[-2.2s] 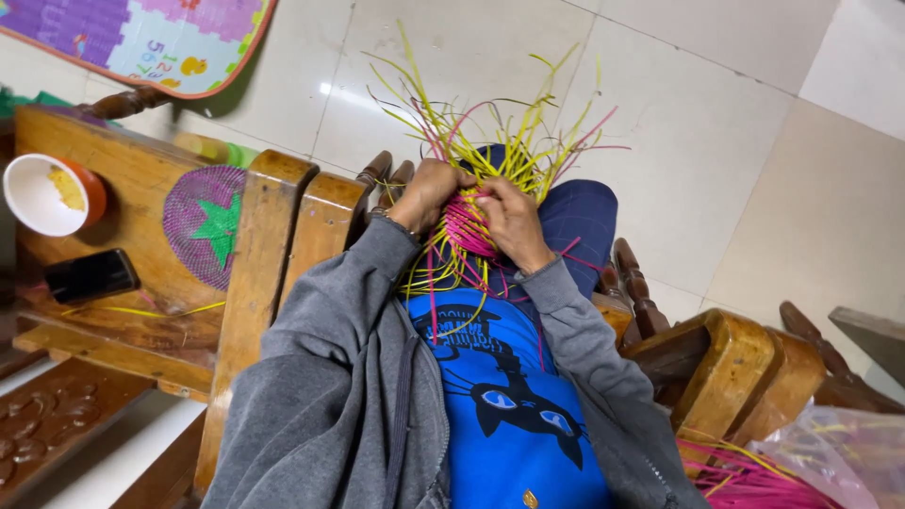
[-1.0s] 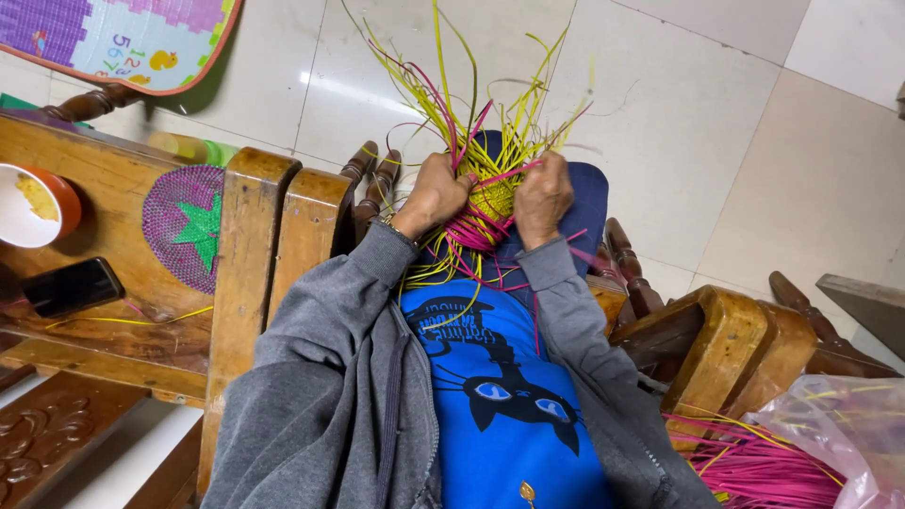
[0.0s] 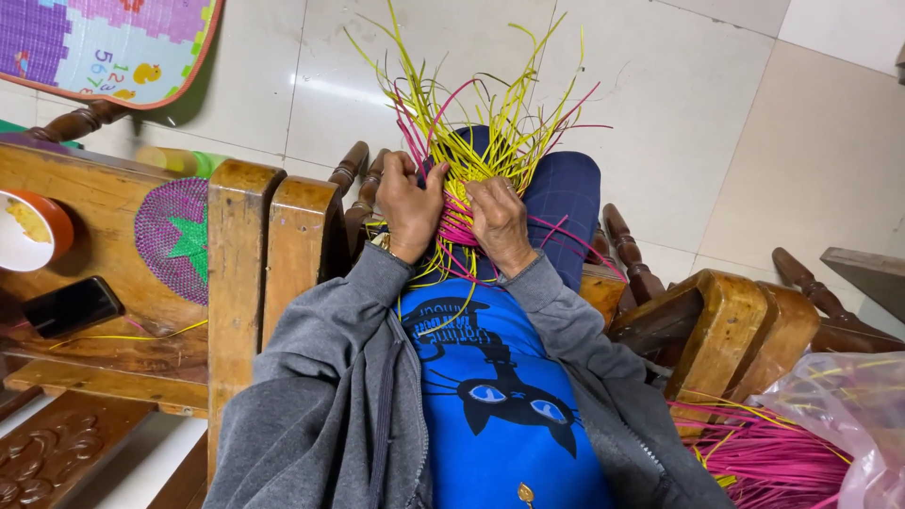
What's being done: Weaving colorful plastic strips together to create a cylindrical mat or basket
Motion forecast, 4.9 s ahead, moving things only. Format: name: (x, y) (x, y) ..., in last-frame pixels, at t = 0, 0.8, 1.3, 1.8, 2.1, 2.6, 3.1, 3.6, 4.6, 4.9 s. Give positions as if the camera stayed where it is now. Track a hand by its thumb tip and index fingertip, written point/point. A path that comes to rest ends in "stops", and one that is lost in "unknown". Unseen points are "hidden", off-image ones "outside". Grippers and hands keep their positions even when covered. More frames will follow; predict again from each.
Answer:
yellow and pink partly woven basket: (460, 201) (461, 206) (461, 208) (460, 207) (462, 207) (463, 202) (460, 210) (461, 215) (451, 219) (455, 213)
left hand: (444, 165)/(413, 172) (443, 170)/(450, 166) (444, 192)/(435, 186) (458, 179)/(461, 183) (458, 178)/(459, 183) (455, 186)/(451, 191) (452, 181)/(453, 185) (452, 189)/(447, 185) (437, 195)/(440, 199) (448, 199)/(442, 199)
right hand: (471, 191)/(465, 192) (472, 179)/(478, 188) (473, 179)/(477, 188) (476, 183)/(475, 195) (474, 188)/(469, 198) (466, 187)/(457, 171) (458, 208)/(463, 192) (457, 181)/(453, 173) (459, 224)/(451, 221) (460, 236)/(448, 221)

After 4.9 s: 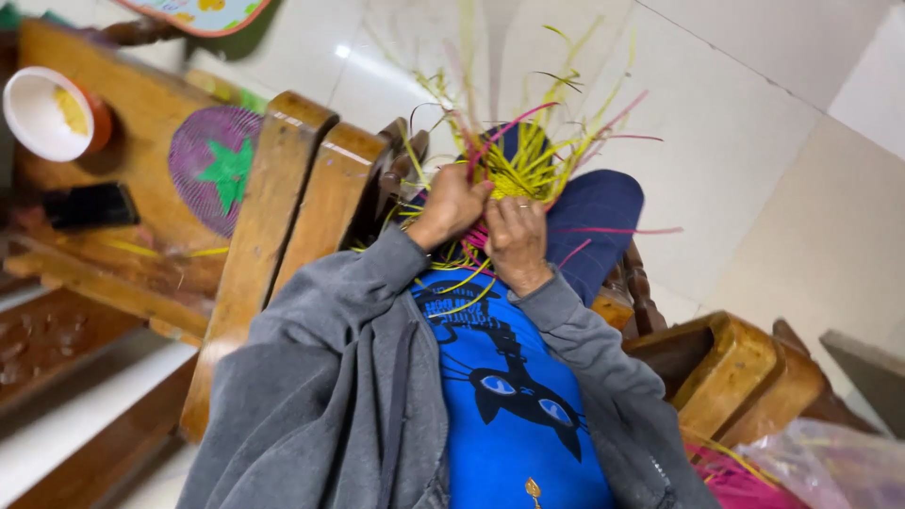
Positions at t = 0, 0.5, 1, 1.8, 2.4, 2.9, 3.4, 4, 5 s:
yellow and pink partly woven basket: (495, 198) (487, 206) (486, 215) (481, 214) (480, 215) (484, 221) (489, 223) (482, 213) (495, 215)
left hand: (490, 184)/(483, 183) (496, 182)/(495, 184) (471, 200)/(473, 206) (455, 204)/(464, 203) (474, 201)/(477, 203) (468, 203)/(477, 200) (472, 206)/(470, 201) (475, 198)/(484, 193) (474, 199)/(486, 194)
right hand: (496, 221)/(489, 203) (486, 199)/(483, 188) (486, 194)/(480, 169) (468, 211)/(460, 193) (463, 224)/(458, 206) (463, 230)/(464, 221) (468, 207)/(475, 202) (461, 224)/(460, 204) (481, 200)/(485, 198)

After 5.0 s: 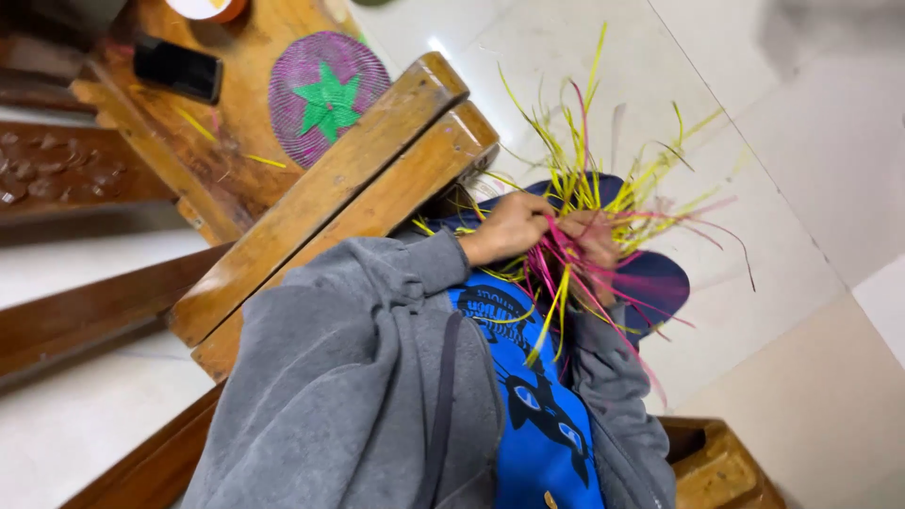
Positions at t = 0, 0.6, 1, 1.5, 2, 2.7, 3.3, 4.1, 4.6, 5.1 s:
right hand: (555, 221)/(559, 221) (581, 214)/(574, 213) (561, 244)/(561, 219) (585, 228)/(586, 225) (575, 220)/(571, 214) (579, 216)/(575, 213) (583, 234)/(579, 226) (578, 239)/(575, 233) (574, 228)/(572, 217) (581, 229)/(573, 217)

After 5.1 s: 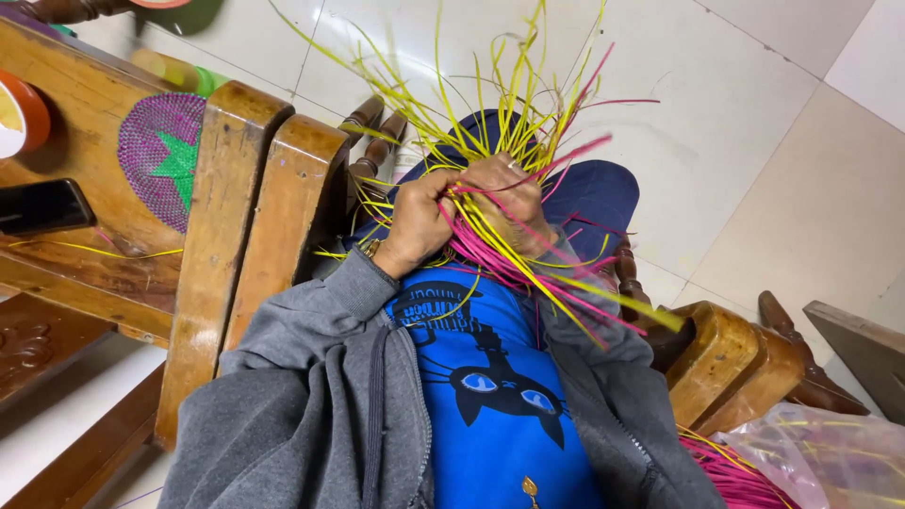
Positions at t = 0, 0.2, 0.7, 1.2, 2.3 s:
right hand: (472, 191)/(461, 181) (463, 195)/(472, 179) (465, 196)/(482, 180) stops

